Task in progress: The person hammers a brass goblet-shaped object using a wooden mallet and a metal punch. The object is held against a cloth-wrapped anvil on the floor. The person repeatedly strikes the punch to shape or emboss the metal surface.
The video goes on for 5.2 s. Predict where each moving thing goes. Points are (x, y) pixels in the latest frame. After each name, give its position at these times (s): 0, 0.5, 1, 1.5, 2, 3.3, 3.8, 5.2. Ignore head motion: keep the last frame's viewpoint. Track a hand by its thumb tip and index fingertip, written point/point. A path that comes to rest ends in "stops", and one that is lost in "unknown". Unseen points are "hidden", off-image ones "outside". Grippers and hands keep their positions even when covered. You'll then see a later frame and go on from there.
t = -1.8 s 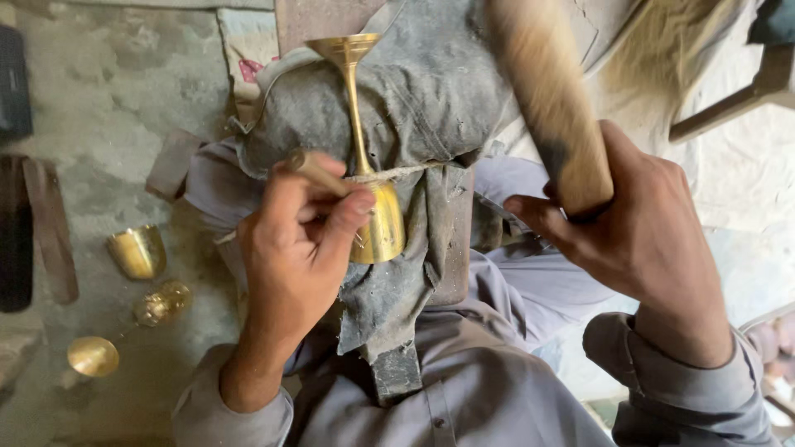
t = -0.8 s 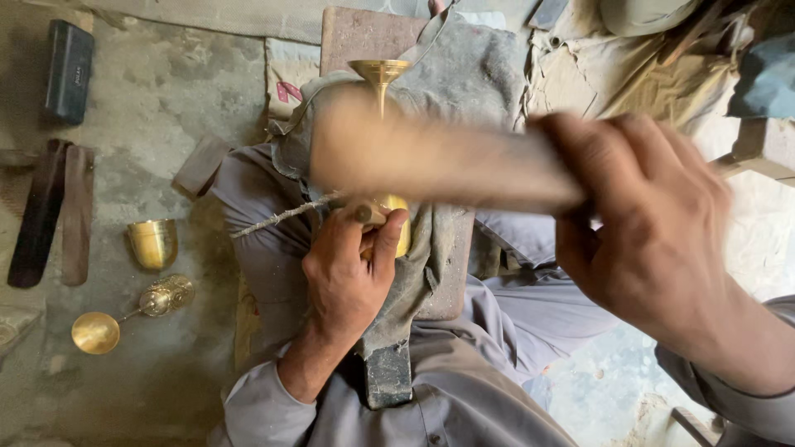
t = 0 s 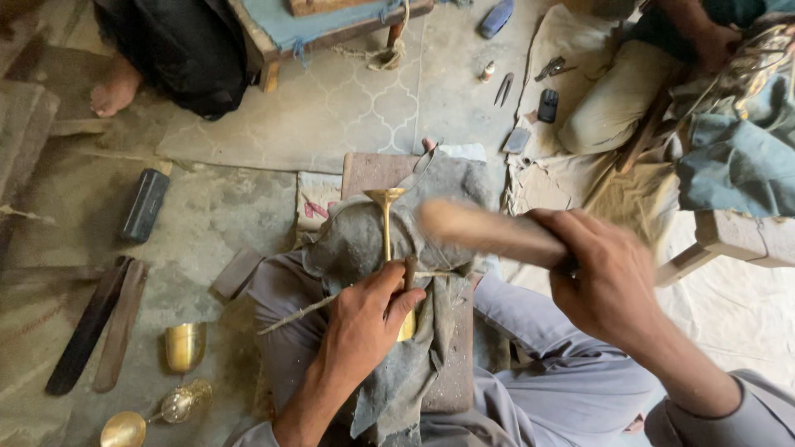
wooden mallet stick: (528, 242) (546, 246) (554, 249) (543, 283) (507, 343) (373, 202) (451, 229) (581, 312)
metal punch: (409, 276) (418, 275) (381, 294) (381, 311) (380, 326) (358, 328) (341, 305) (447, 304)
long-stemmed brass goblet: (389, 258) (389, 258) (389, 258) (389, 258) (389, 258) (399, 294) (392, 266) (392, 266)
left hand: (421, 294)/(404, 277) (427, 293)/(413, 270) (408, 299)/(393, 288) (397, 323)/(387, 313) (406, 325)/(391, 319) (375, 342)/(361, 335) (369, 315)/(352, 298) (427, 308)/(442, 301)
right hand: (552, 259)/(535, 220) (563, 269)/(549, 231) (554, 252)/(527, 221) (520, 281)/(492, 249) (517, 310)/(518, 274) (366, 189)/(364, 168) (454, 281)/(471, 237) (562, 337)/(573, 305)

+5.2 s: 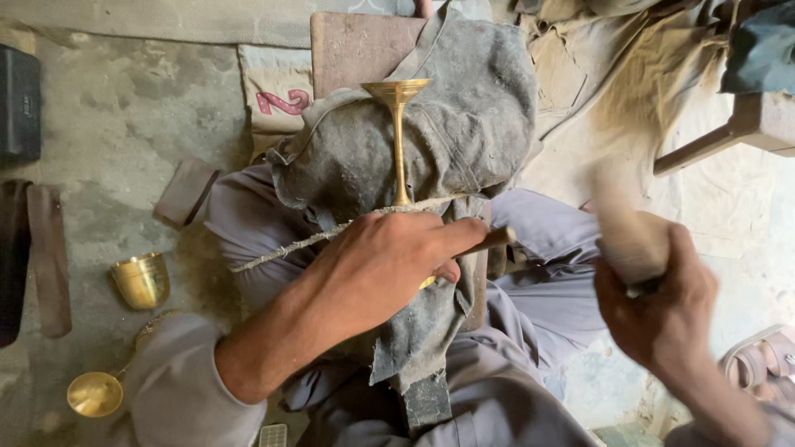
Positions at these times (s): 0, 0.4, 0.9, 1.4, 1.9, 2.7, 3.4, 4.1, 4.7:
wooden mallet stick: (631, 236) (609, 300) (615, 268) (615, 158) (435, 206) (589, 239) (598, 233) (561, 268) (590, 215)
metal punch: (482, 243) (504, 262) (501, 264) (436, 234) (324, 235) (471, 209) (476, 230) (447, 250) (461, 226)
long-stemmed brass goblet: (402, 192) (402, 192) (402, 192) (402, 192) (404, 210) (400, 188) stops
left hand: (456, 249)/(474, 238) (467, 253)/(512, 246) (456, 251)/(485, 242) (433, 264)/(426, 230) (358, 246)/(342, 232) (461, 238)/(465, 199) (439, 243)/(475, 223) (421, 255)/(449, 226) (454, 257)/(459, 213)
right hand: (602, 263)/(623, 229) (580, 306)/(612, 285) (605, 273)/(639, 249) (617, 230)/(626, 169) (419, 256)/(448, 222) (596, 266)/(613, 220) (575, 254)/(602, 216) (588, 287)/(608, 245) (597, 258)/(622, 206)

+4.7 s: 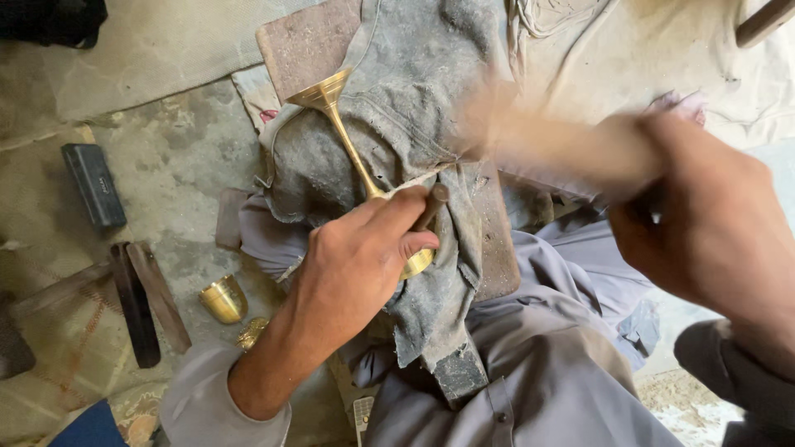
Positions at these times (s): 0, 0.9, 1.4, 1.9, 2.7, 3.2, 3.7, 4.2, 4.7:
wooden mallet stick: (590, 151) (661, 328) (641, 192) (631, 173) (407, 165) (349, 229) (327, 240) (539, 103) (663, 58)
metal punch: (431, 207) (485, 296) (390, 222) (452, 227) (355, 246) (370, 239) (385, 233) (400, 226) (453, 200)
left hand: (434, 240)/(424, 196) (427, 274)/(464, 270) (414, 251)/(393, 207) (427, 239)/(444, 211) (378, 257)/(363, 245) (387, 254)/(380, 256) (393, 262)/(381, 250) (418, 250)/(397, 228) (442, 231)/(434, 195)
right hand: (608, 198)/(625, 131) (558, 283)/(614, 264) (621, 227)/(653, 188) (600, 176)/(636, 139) (451, 136)/(393, 99) (388, 173)/(340, 171) (352, 170)/(309, 172) (596, 116)/(565, 77) (646, 146)/(667, 103)

